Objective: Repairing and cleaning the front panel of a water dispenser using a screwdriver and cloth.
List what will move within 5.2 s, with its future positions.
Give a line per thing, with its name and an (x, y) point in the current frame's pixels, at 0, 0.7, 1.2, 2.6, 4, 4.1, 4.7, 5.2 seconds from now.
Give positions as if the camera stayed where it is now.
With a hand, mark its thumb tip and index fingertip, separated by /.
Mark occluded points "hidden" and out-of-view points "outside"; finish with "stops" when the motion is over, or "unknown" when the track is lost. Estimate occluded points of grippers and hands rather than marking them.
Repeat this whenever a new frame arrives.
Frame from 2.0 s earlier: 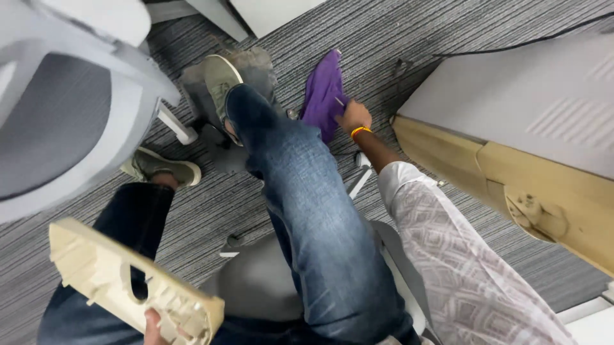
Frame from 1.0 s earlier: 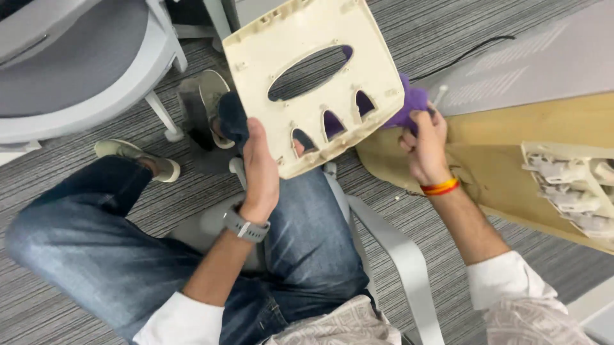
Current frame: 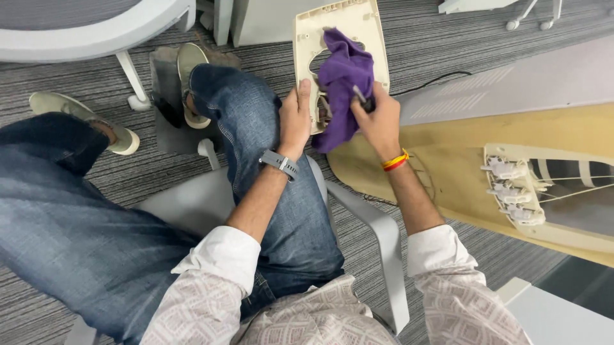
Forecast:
cream plastic front panel: (341, 59) (332, 65) (337, 63) (338, 63) (326, 58) (327, 60) (328, 61) (332, 62)
purple cloth: (343, 84) (362, 73) (358, 74) (351, 99) (348, 92) (344, 94) (338, 91) (381, 83)
black-handled screwdriver: (365, 100) (393, 61) (396, 61) (326, 140) (365, 108) (337, 125) (347, 104) (434, 75)
left hand: (306, 82)/(313, 89) (304, 86)/(315, 85) (303, 83)/(316, 86) (300, 83)/(314, 82) (295, 81)/(309, 79) stops
right hand: (345, 109)/(356, 97) (367, 59)/(377, 55) (387, 66)/(401, 64) (316, 146)/(319, 128) (358, 111)/(360, 99) (337, 125)/(338, 106) (334, 110)/(333, 106) (415, 69)/(419, 68)

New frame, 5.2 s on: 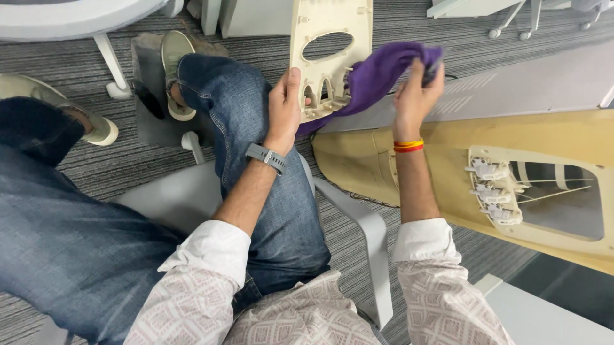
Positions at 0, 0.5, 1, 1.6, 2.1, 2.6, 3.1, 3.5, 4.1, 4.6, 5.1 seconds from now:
cream plastic front panel: (330, 52) (333, 62) (332, 47) (215, 132) outside outside outside outside (136, 96) (152, 109) (141, 113)
purple cloth: (376, 77) (346, 94) (382, 99) (280, 108) (183, 118) (183, 118) (183, 118) hidden hidden hidden hidden
black-handled screwdriver: (429, 71) (351, 81) (409, 93) (337, 27) (134, 37) (149, 34) (167, 29) (183, 24) (178, 79) (197, 96) (166, 119)
black oval indicator insert: hidden hidden hidden hidden hidden hidden hidden (136, 65) (119, 87) (136, 98) (128, 103)
left hand: (294, 70)/(307, 65) (299, 75)/(307, 70) (286, 70)/(302, 64) (145, 86)/(174, 113) outside outside outside outside (29, 78)/(86, 91) (57, 87)/(103, 101) (62, 92)/(96, 80)
right hand: (411, 64)/(415, 63) (339, 88)/(363, 81) (397, 91)/(423, 83) (304, 23)/(312, 37) (139, 58)/(147, 51) (156, 71)/(159, 61) (171, 58)/(169, 47) (184, 41)/(180, 26) (158, 88)/(157, 74) (169, 108)/(171, 94) (155, 124)/(159, 115)

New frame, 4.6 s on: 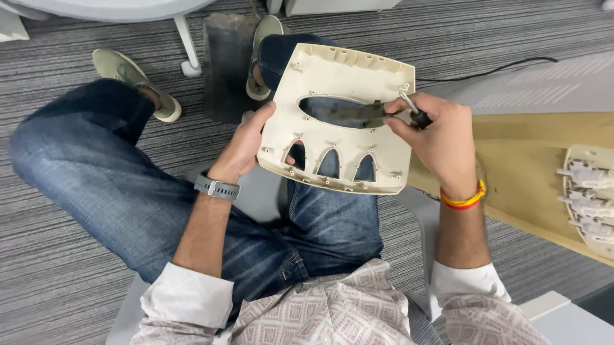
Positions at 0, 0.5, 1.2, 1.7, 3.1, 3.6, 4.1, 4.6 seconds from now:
cream plastic front panel: (339, 119) (335, 124) (335, 127) (343, 127) (348, 131) (348, 129) (343, 129) (338, 129)
black-handled screwdriver: (415, 111) (368, 131) (360, 131) (450, 102) hidden hidden hidden (471, 128)
black oval indicator insert: (350, 113) (335, 116) (333, 121) (345, 122) (345, 126) (349, 126) (342, 125) (340, 125)
left hand: (271, 103)/(293, 113) (281, 108)/(294, 94) (300, 118)/(302, 110) (305, 117)/(297, 114) (308, 125)/(313, 125) (314, 123)/(316, 115) (312, 121)/(305, 111) (303, 120)/(305, 108)
right hand: (382, 123)/(386, 109) (358, 136)/(361, 128) (353, 140)/(362, 131) (404, 116)/(443, 94) (381, 122)/(396, 102) (375, 138)/(379, 107) (370, 133)/(373, 115) (473, 112)/(472, 102)

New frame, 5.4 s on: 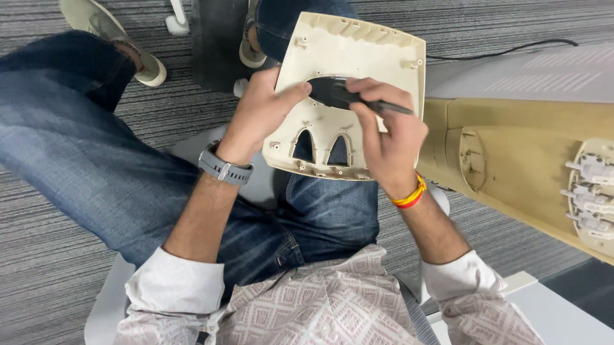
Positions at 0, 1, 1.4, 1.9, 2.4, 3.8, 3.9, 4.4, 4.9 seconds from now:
black-handled screwdriver: (372, 103) (392, 89) (396, 80) (448, 94) (418, 106) (470, 107) (495, 94) (439, 86) (431, 81)
black oval indicator insert: (338, 93) (343, 90) (347, 90) (353, 95) (351, 94) (350, 94) (352, 90) (352, 89) (349, 104)
left hand: (308, 85)/(311, 77) (308, 85)/(312, 73) (308, 87)/(311, 76) (307, 86)/(310, 78) (307, 85)/(311, 79) (309, 81)/(313, 74) (308, 81)/(312, 75) (307, 81)/(311, 72) (312, 87)/(307, 92)
right hand: (347, 102)/(356, 92) (370, 93)/(383, 83) (369, 83)/(390, 70) (420, 94)/(442, 82) (412, 108)/(433, 100) (461, 91)/(457, 95) (471, 82)/(475, 93) (399, 101)/(399, 85) (387, 106)/(392, 86)

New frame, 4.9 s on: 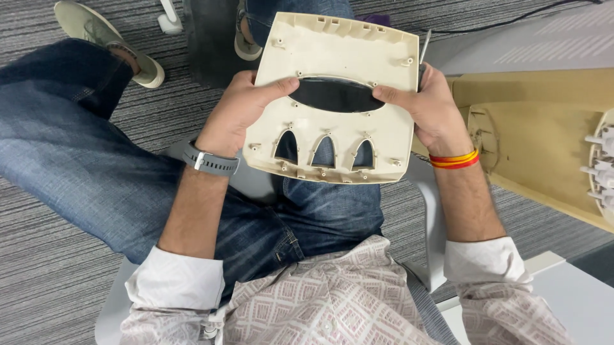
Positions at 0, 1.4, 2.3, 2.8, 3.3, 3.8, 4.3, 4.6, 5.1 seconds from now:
cream plastic front panel: (334, 98) (332, 101) (330, 97) (324, 97) (324, 102) (326, 106) (324, 111) (327, 108) (330, 106)
black-handled screwdriver: (423, 59) (415, 54) (414, 41) (447, 69) (488, 104) (328, 130) (336, 126) (359, 135) (318, 107)
black oval indicator insert: (337, 95) (334, 96) (332, 93) (324, 93) (326, 98) (321, 102) (315, 106) (322, 106) (329, 104)
left hand: (294, 82)/(292, 86) (292, 92)/(292, 86) (292, 90)/(292, 79) (286, 93)/(290, 81) (281, 100)/(289, 90) (286, 105)/(289, 93) (288, 109)/(296, 98) (288, 107)/(295, 95) (285, 107)/(299, 91)
right hand: (378, 92)/(382, 70) (376, 107)/(376, 68) (373, 97)/(375, 64) (365, 97)/(366, 67) (482, 95)/(476, 99) (312, 135)/(323, 123) (311, 128)/(322, 116) (313, 127)/(321, 113) (303, 113)/(310, 97)

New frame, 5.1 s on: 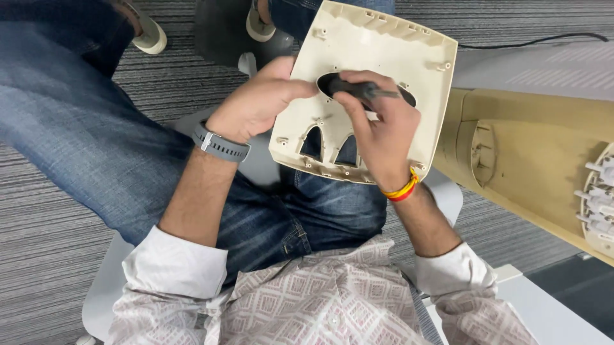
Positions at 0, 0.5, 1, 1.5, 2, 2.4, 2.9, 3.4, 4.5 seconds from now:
cream plastic front panel: (363, 94) (363, 97) (362, 95) (362, 99) (368, 89) (367, 90) (361, 100) (383, 53) (349, 170)
black-handled screwdriver: (361, 90) (375, 98) (407, 93) (429, 106) (368, 88) (365, 87) (371, 88) (532, 108) (457, 278)
black oval indicator insert: (363, 92) (361, 92) (357, 89) (360, 92) (352, 79) (345, 82) (339, 90) (377, 56) (354, 162)
left hand: (317, 88)/(332, 74) (317, 87)/(331, 73) (315, 87)/(329, 76) (315, 84)/(327, 71) (316, 87)/(327, 75) (318, 88)/(332, 75) (317, 89)/(331, 80) (305, 57)/(307, 32) (264, 105)/(229, 73)
right hand: (344, 94)/(355, 78) (337, 95)/(348, 80) (391, 95)/(404, 85) (396, 103)/(414, 91) (342, 99)/(356, 79) (335, 98)/(348, 72) (348, 95)/(362, 87) (462, 138)/(482, 132) (443, 205)/(470, 221)

